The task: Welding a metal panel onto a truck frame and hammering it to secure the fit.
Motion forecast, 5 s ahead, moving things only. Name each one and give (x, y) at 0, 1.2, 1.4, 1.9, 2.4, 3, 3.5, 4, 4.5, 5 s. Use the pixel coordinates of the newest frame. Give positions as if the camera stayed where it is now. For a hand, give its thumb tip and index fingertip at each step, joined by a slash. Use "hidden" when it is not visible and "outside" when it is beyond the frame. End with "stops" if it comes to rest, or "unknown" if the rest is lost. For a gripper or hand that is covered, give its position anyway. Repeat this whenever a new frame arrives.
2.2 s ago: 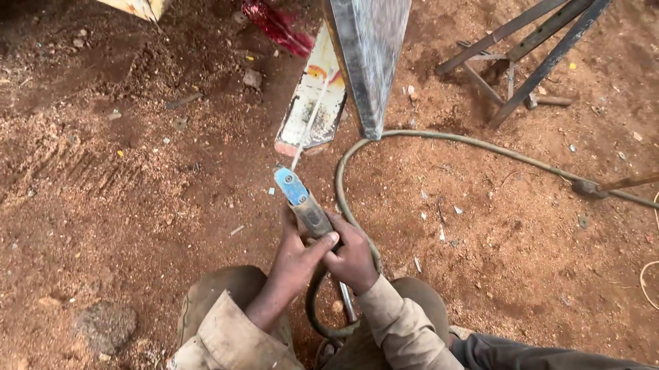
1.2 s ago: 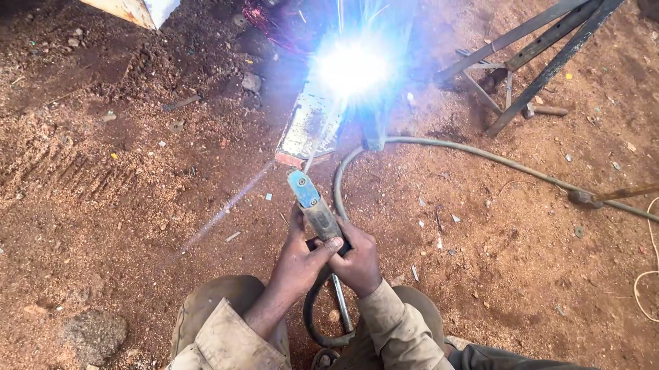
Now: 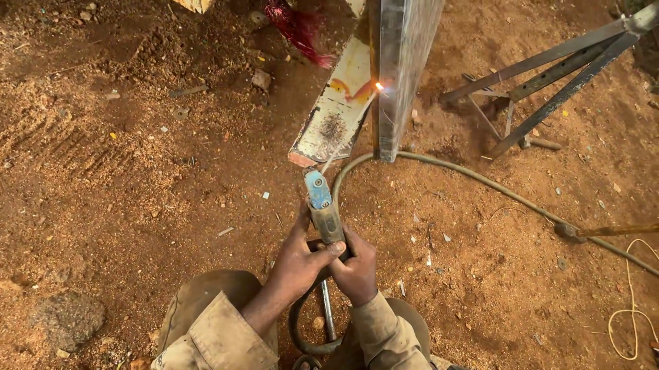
blue-tipped welding electrode holder with rod: (325, 214) (321, 221) (324, 216) (326, 215) (326, 215) (328, 221) (320, 231) (334, 235) (332, 226) (335, 232)
left hand: (339, 247)/(308, 199) (339, 253)/(308, 208) (339, 250)/(312, 205) (341, 249)/(313, 205) (342, 248)/(314, 205) (346, 253)/(315, 202) (338, 259)/(309, 213) (352, 268)/(327, 227) (347, 256)/(332, 224) (343, 256)/(329, 229)
right hand: (326, 246)/(332, 220) (326, 251)/(329, 223) (324, 251)/(328, 224) (325, 249)/(331, 222) (326, 248)/(329, 223) (329, 248)/(332, 218) (329, 256)/(336, 223) (340, 269)/(352, 237) (341, 258)/(352, 230) (338, 260)/(353, 233)

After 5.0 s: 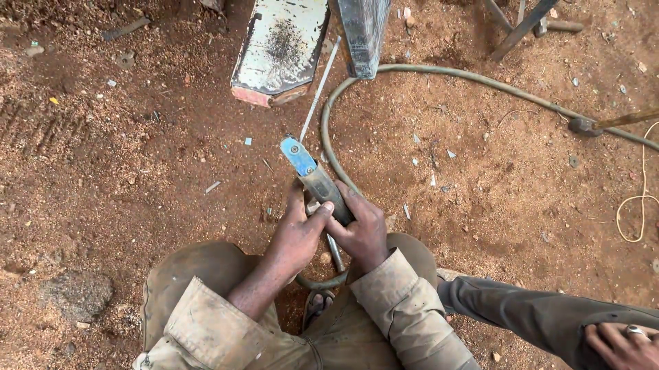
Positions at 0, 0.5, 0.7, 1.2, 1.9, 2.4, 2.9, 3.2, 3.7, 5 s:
blue-tipped welding electrode holder with rod: (317, 181) (320, 182) (319, 183) (322, 182) (323, 182) (324, 181) (322, 179) (325, 179) (301, 209) (160, 204)
small sledge hammer with metal handle: (332, 245) (332, 245) (332, 245) (332, 245) (332, 245) (332, 245) (332, 245) (332, 245) (332, 245) (367, 144)
left hand: (329, 206)/(311, 177) (328, 207)/(304, 174) (328, 208)/(304, 174) (329, 206)/(302, 175) (330, 208)/(305, 177) (331, 206)/(305, 175) (329, 205)/(306, 174) (331, 207)/(303, 174) (336, 238)/(317, 202) (208, 233)/(188, 216)
right hand: (324, 211)/(337, 180) (326, 213)/(341, 182) (325, 214)/(340, 182) (328, 214)/(341, 181) (329, 215)/(341, 182) (327, 213)/(340, 182) (327, 213)/(341, 180) (330, 214)/(343, 181) (333, 248)/(331, 204) (346, 181)/(351, 167)

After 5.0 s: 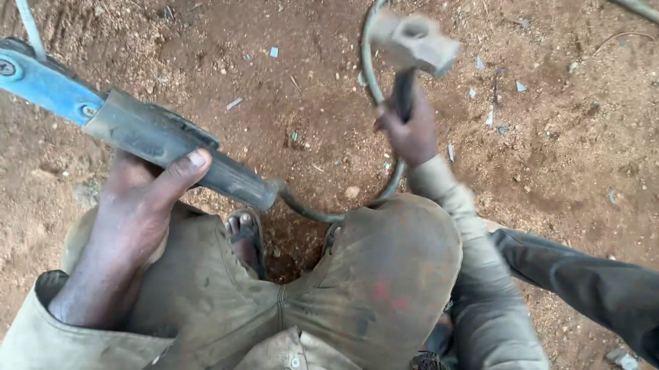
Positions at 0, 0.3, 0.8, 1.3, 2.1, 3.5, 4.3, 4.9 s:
blue-tipped welding electrode holder with rod: (134, 125) (111, 142) (125, 146) (124, 143) (116, 129) (111, 134) (118, 135) (163, 149)
small sledge hammer with metal handle: (410, 64) (430, 5) (398, 18) (396, 22) hidden (421, 99) (427, 65) (348, 139)
left hand: (194, 165)/(174, 142) (180, 169)/(162, 137) (188, 169)/(166, 131) (189, 167)/(166, 123) (174, 154)/(159, 126) (136, 142)/(130, 120) (149, 150)/(138, 118) (215, 177)/(208, 150)
right hand: (376, 112)/(385, 94) (400, 13)/outside (395, 6)/(418, 1) (399, 6)/outside (404, 23)/(426, 21) (438, 11)/(425, 39) (410, 38)/(420, 43) (361, 128)/(353, 113)

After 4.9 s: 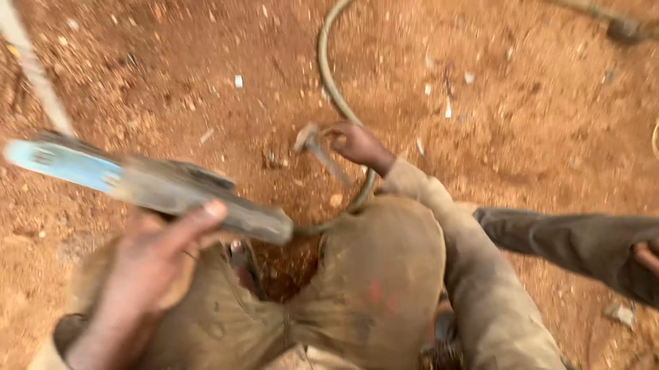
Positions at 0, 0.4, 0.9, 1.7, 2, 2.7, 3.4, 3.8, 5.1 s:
blue-tipped welding electrode holder with rod: (154, 188) (283, 178) (339, 113) (343, 115) (344, 114) (345, 118) (347, 114) stops
small sledge hammer with metal handle: (322, 155) (319, 174) (313, 204) stops
left hand: (205, 206)/(195, 183) (328, 189)/(315, 171) (366, 136)/(328, 107) (370, 143)/(331, 108) (370, 144)/(333, 109) (371, 148)/(334, 111) (371, 147)/(333, 107) (372, 146)/(338, 109) (370, 144)/(340, 104)
right hand: (332, 143)/(322, 131) (333, 219)/(308, 166) (350, 149)/(354, 114) (354, 146)/(364, 113) (355, 147)/(366, 114) stops

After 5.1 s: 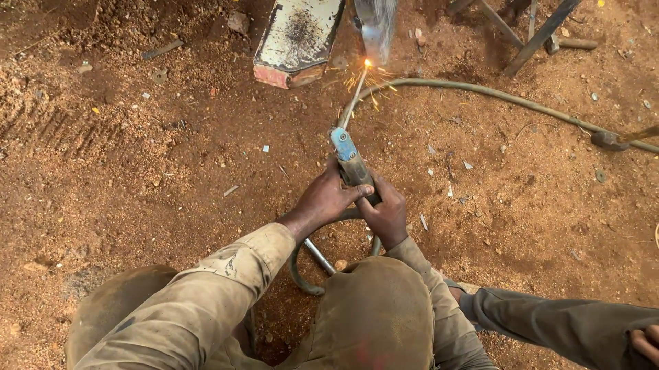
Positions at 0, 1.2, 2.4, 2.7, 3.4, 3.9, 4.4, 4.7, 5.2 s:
blue-tipped welding electrode holder with rod: (353, 168) (350, 168) (232, 212) (193, 222) (219, 211) (224, 210) (233, 209) (236, 210) (240, 205)
small sledge hammer with metal handle: (314, 251) (314, 251) (314, 251) (302, 242) (360, 142) (349, 134) (343, 112) (331, 109) (353, 93)
left hand: (367, 190)/(345, 160) (363, 190)/(340, 157) (265, 224)/(251, 218) (236, 239)/(231, 239) (261, 224)/(255, 224) (262, 219)/(253, 215) (268, 219)/(261, 216) stops
right hand: (359, 194)/(368, 171) (356, 194)/(366, 171) (374, 294)/(373, 286) (417, 306)/(405, 294) (364, 163)/(366, 155) (367, 151)/(373, 155) (359, 132)/(371, 136) (350, 131)/(366, 135) (351, 113)/(361, 112)

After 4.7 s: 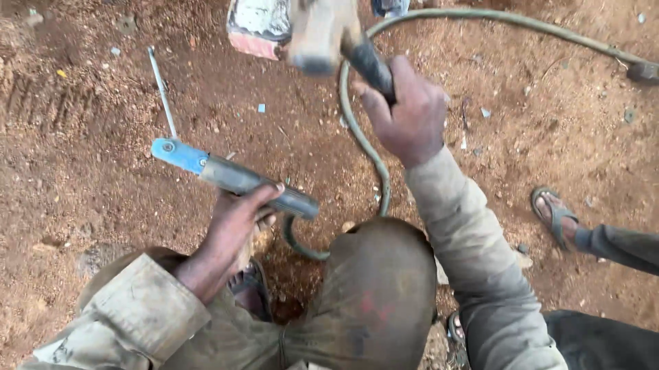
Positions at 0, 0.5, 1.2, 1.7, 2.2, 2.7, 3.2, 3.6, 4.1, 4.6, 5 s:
blue-tipped welding electrode holder with rod: (231, 176) (235, 169) (240, 167) (244, 163) (249, 155) (250, 151) stops
small sledge hammer with metal handle: (348, 46) (380, 18) (353, 13) outside outside outside outside outside outside outside (556, 78)
left hand: (272, 185)/(268, 181) (275, 187)/(264, 181) (278, 178)/(270, 173) (282, 179)/(274, 175) (283, 174)/(275, 167) (284, 163)/(271, 156) (289, 157)/(284, 154) (289, 161)/(281, 156) (290, 161)/(284, 158) (285, 158)/(283, 157) (292, 167)/(287, 164)
right hand: (369, 72)/(389, 76) (372, 48)/(386, 45) (348, 50)/(364, 43) (356, 35)/(369, 46) (349, 1)/(366, 10) outside outside outside outside outside (449, 152)/(452, 152)

